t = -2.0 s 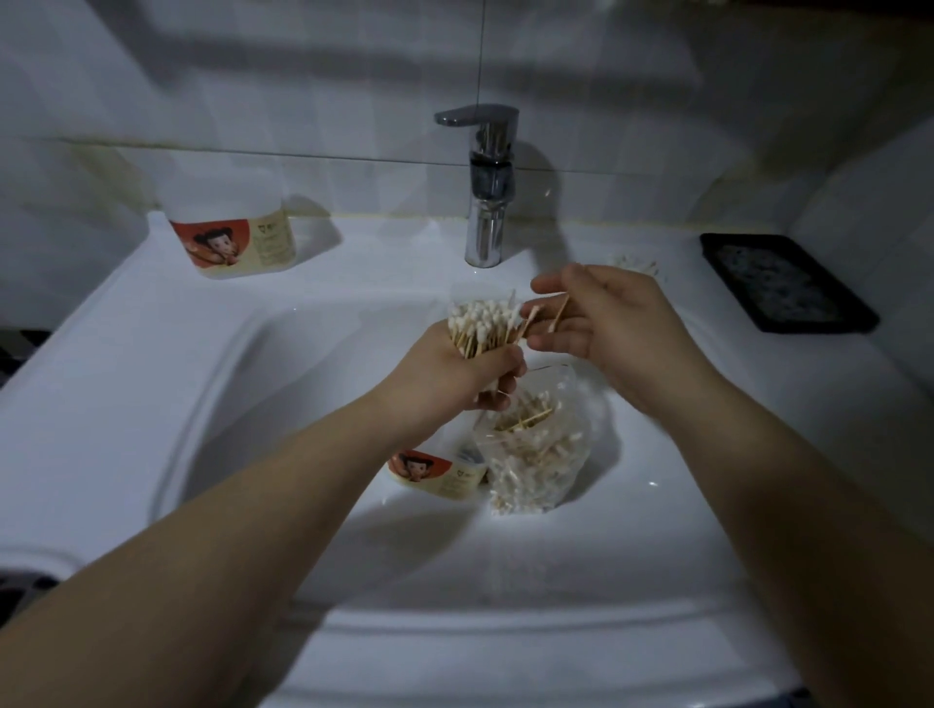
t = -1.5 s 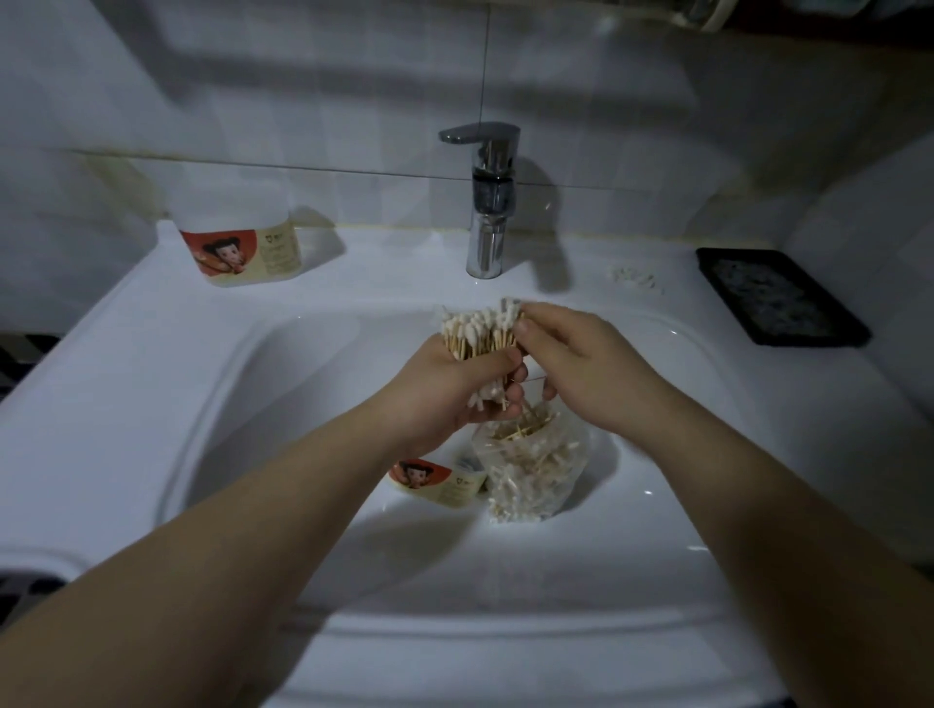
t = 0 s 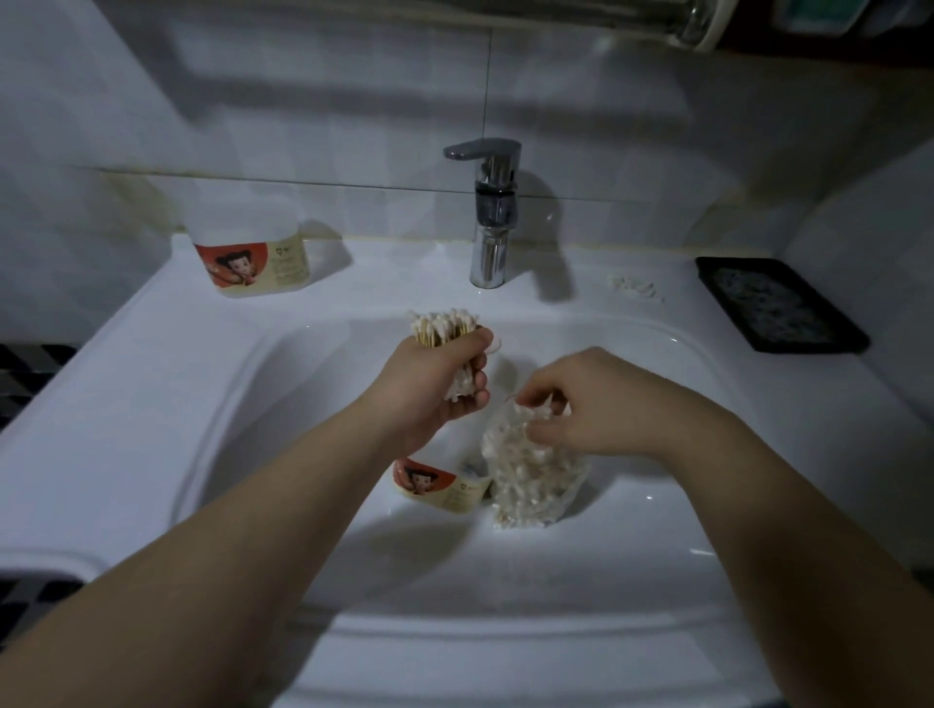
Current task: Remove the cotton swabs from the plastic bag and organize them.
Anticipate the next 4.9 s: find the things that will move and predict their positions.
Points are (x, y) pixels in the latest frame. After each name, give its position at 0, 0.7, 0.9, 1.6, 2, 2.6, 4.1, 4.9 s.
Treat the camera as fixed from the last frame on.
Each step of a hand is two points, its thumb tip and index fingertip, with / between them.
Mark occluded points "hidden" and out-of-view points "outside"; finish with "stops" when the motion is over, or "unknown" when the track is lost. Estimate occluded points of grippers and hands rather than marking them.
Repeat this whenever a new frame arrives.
thick bundle of cotton swabs: (448, 342) (474, 351) (473, 355) (486, 364) (487, 364) (484, 366) (484, 371) (497, 389)
left hand: (492, 333)/(486, 342) (514, 358)/(511, 359) (511, 362)/(506, 365) (528, 379)/(532, 366) (517, 392)/(516, 373) (522, 365)/(541, 373) (524, 374)/(536, 382) (519, 446)/(498, 319)
right hand: (526, 426)/(517, 408) (513, 444)/(510, 438) (505, 432)/(534, 434) (526, 354)/(527, 344) (541, 339)/(545, 326) (532, 348)/(529, 327) (466, 423)/(465, 326) (493, 349)/(478, 361)

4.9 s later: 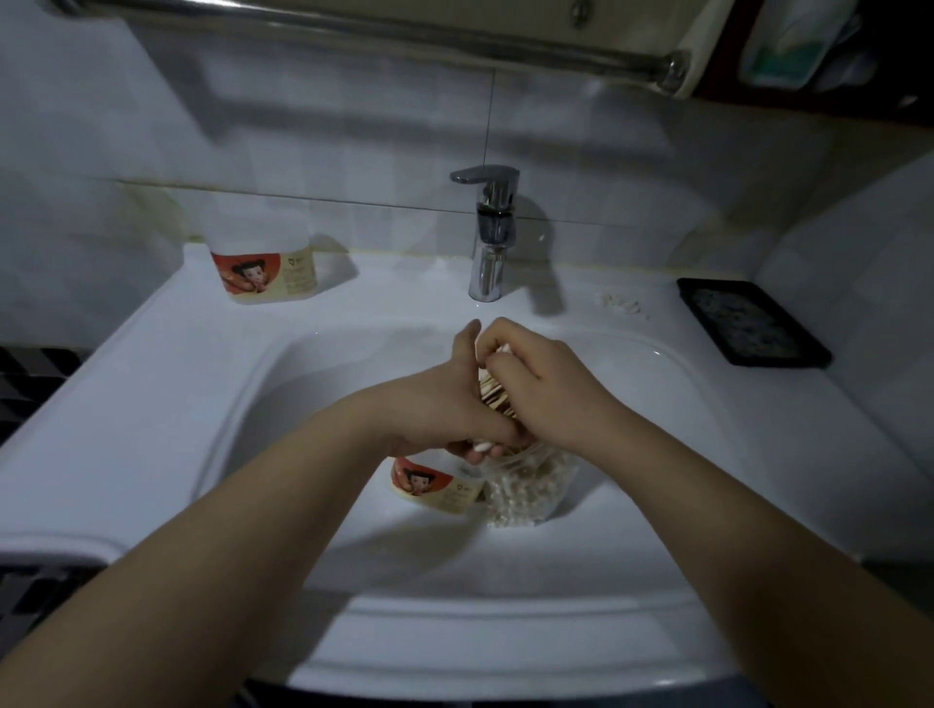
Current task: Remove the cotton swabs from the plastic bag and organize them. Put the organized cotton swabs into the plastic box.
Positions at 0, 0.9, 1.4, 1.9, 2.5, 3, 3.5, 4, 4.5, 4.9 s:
thick bundle of cotton swabs: (496, 391) (454, 368) (464, 364) (475, 428) (461, 436) (462, 452) stops
left hand: (517, 444)/(497, 329) (413, 293)/(465, 304) (410, 351)/(434, 331) (433, 478)/(443, 400) (467, 463)/(439, 412) (453, 482)/(440, 412) (448, 482)/(442, 410) (443, 482)/(436, 409) (438, 448)/(425, 393) (483, 405)/(472, 407)
right hand: (493, 354)/(480, 365) (474, 307)/(462, 337) (453, 316)/(467, 331) (451, 402)/(475, 412) (438, 402)/(461, 407) (436, 422)/(473, 436) (467, 458)/(464, 444) (474, 456)/(471, 443) (488, 416)/(482, 419) (504, 440)/(510, 423)

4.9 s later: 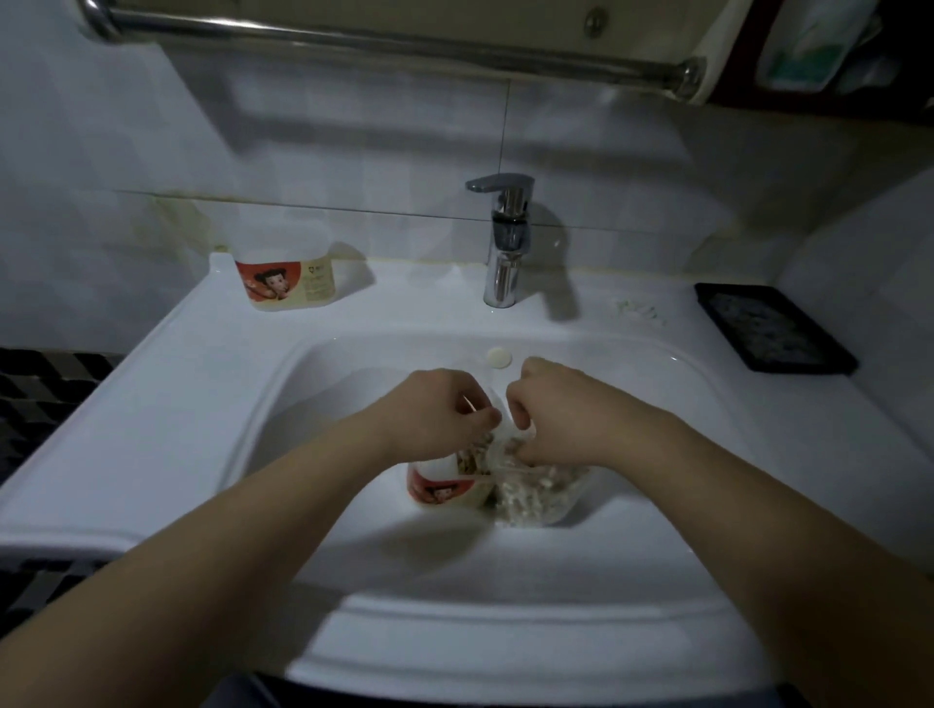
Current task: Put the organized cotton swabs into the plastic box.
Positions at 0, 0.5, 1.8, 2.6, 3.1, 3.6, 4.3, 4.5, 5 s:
small bunch of cotton swabs: hidden hidden (529, 399) (554, 375) (539, 378) (544, 366) (519, 369) (514, 374) (493, 358)
left hand: (497, 410)/(487, 413) (512, 446)/(509, 424) (491, 427)/(506, 420) (516, 370)/(521, 382) (481, 334)/(496, 343) (520, 351)/(511, 361) (522, 374)/(530, 372) (516, 374)/(524, 393) (506, 345)/(519, 369)
right hand: (519, 446)/(524, 429) (519, 449)/(530, 445) (524, 413)/(531, 410) (549, 378)/(546, 377) (532, 388)/(527, 383) (544, 355)/(537, 349) (550, 339)/(544, 334) (555, 332)/(550, 324) (508, 387)/(505, 343)

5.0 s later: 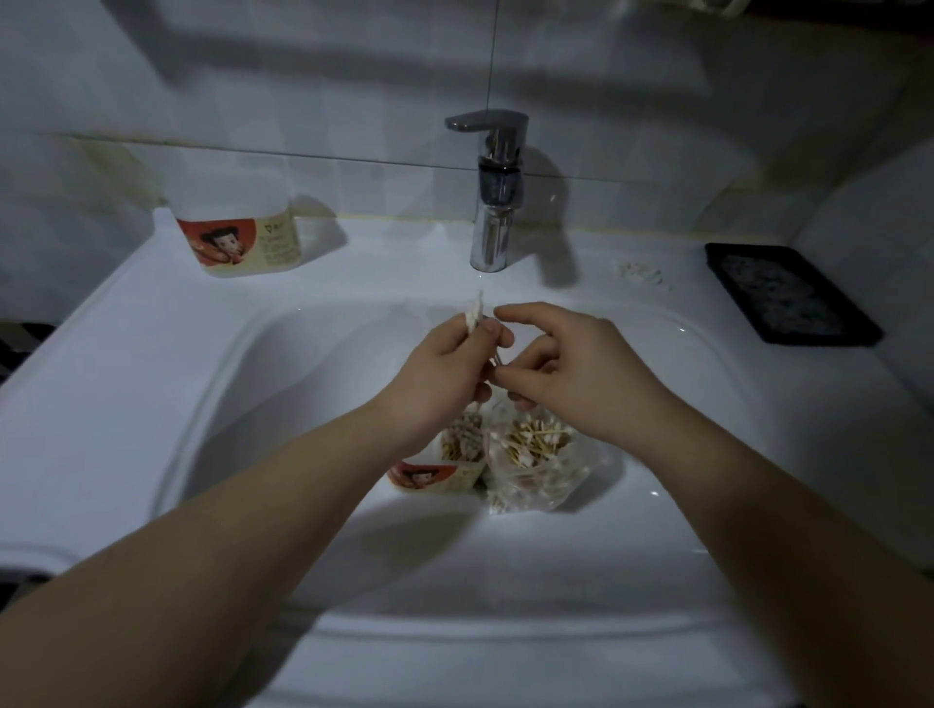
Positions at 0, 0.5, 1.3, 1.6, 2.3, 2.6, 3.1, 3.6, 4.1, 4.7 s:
small bunch of cotton swabs: (479, 333) (451, 320) (481, 344) (487, 354) (483, 354) (487, 359) (494, 364) (507, 367) (499, 365) (480, 346)
left hand: (494, 318)/(508, 345) (466, 315)/(482, 328) (492, 344)/(502, 369) (493, 356)/(503, 380) (492, 354)/(506, 382) (494, 361)/(506, 381) (516, 366)/(512, 388) (523, 373)/(517, 401) (526, 355)/(523, 394) (510, 329)/(474, 373)
right hand: (496, 368)/(492, 315) (525, 442)/(500, 408) (510, 406)/(514, 402) (507, 407)/(510, 395) (507, 386)/(510, 381) (520, 384)/(519, 378) (527, 357)/(530, 352) (537, 335)/(538, 331) (540, 335)/(542, 325) (564, 308)/(567, 298)

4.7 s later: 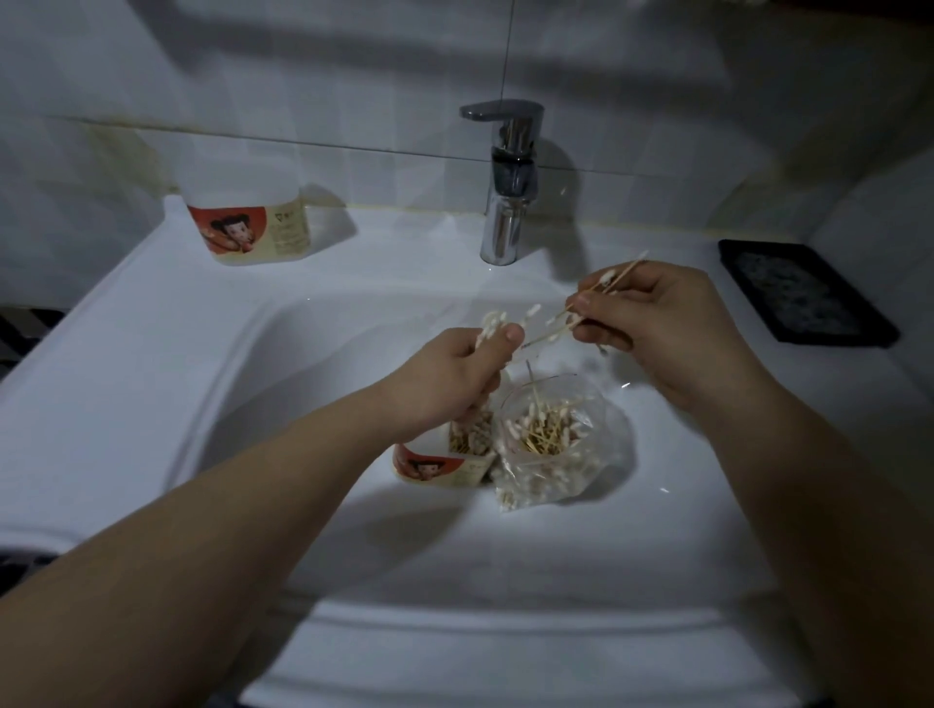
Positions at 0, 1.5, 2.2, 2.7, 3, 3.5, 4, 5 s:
small bunch of cotton swabs: (490, 339) (485, 321) (505, 340) (515, 348) (505, 355) (487, 373) (492, 360) outside
single cotton swab: hidden hidden (45, 430) (45, 430) (45, 430) (45, 430) (45, 430) (71, 416)
left hand: (521, 323)/(485, 366) (495, 346)/(497, 341) (525, 352)/(525, 378) (530, 359)/(524, 388) (523, 355)/(525, 379) (510, 350)/(514, 366) (506, 342)/(515, 358) outside
right hand: (577, 302)/(580, 291) (554, 329)/(552, 332) (536, 362)/(534, 351) (540, 337)/(536, 291) (529, 355)/(503, 321) (483, 408)/(475, 296) (478, 407)/(470, 300) (111, 392)/(91, 360)

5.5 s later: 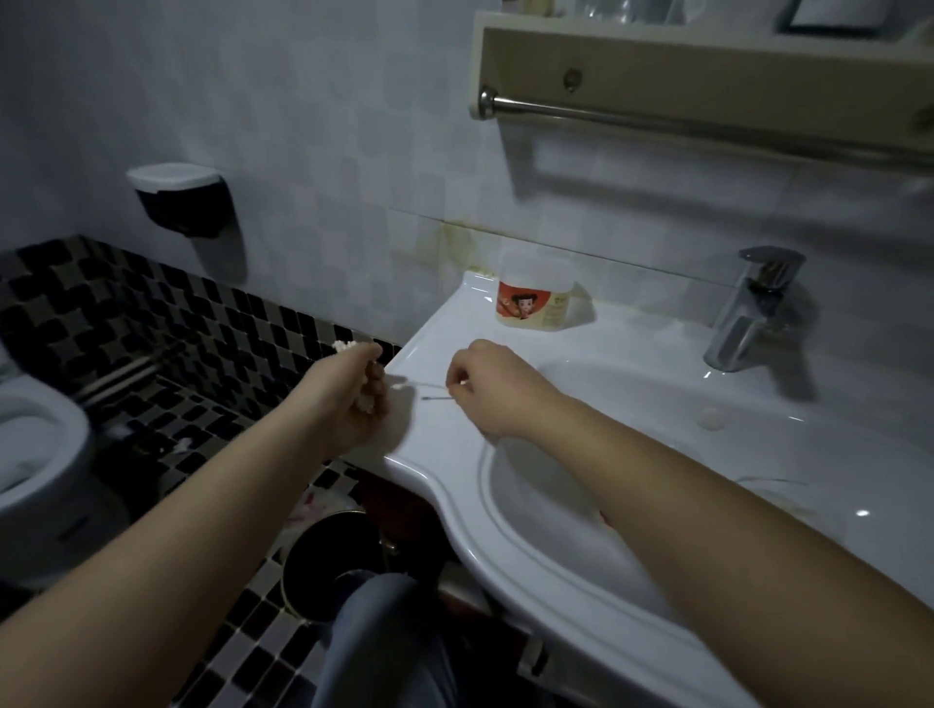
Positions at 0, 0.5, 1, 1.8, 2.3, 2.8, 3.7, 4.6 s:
small bunch of cotton swabs: (360, 375) (491, 365) (614, 391) (714, 428) (710, 444) (744, 470) (720, 432) (736, 438)
single cotton swab: (447, 397) (529, 375) hidden hidden hidden hidden hidden hidden
left hand: (380, 352)/(375, 362) (505, 352)/(520, 358) (627, 372)/(642, 376) (731, 409)/(750, 420) (733, 425)/(740, 447) (757, 473)/(758, 491) (741, 422)/(752, 428) (766, 439)/(761, 458)
right hand: (457, 379)/(452, 387) (520, 380)/(527, 371) (798, 479)/(794, 495) (769, 520)/(759, 517) (766, 462)/(768, 458) (791, 463)/(784, 451) (732, 498)/(764, 507) (792, 468)/(793, 460)

